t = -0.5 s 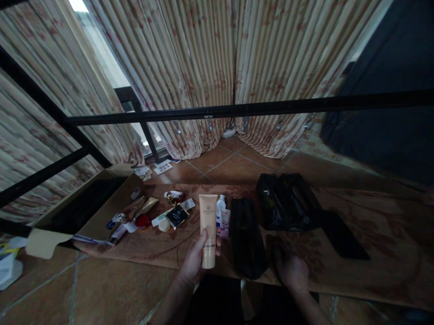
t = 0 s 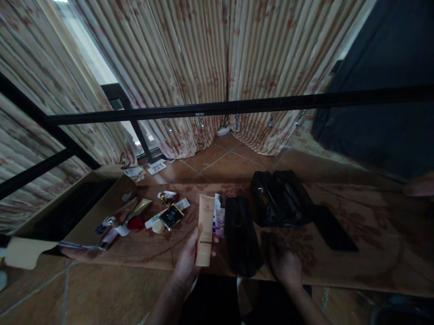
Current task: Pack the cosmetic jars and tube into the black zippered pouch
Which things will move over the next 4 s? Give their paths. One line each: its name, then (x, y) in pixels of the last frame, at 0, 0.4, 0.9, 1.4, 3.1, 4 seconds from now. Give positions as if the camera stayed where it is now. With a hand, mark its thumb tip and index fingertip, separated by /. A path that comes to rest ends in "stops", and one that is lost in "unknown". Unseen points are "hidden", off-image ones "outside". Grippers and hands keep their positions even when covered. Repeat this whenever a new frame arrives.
beige cosmetic tube: (205, 229) (214, 231) (222, 239) (224, 241) (238, 222) (239, 229)
left hand: (201, 227)/(214, 229) (208, 235)/(222, 233) (210, 236)/(232, 247) (212, 233)/(234, 245) (249, 236)/(233, 215) (255, 260)/(254, 230)

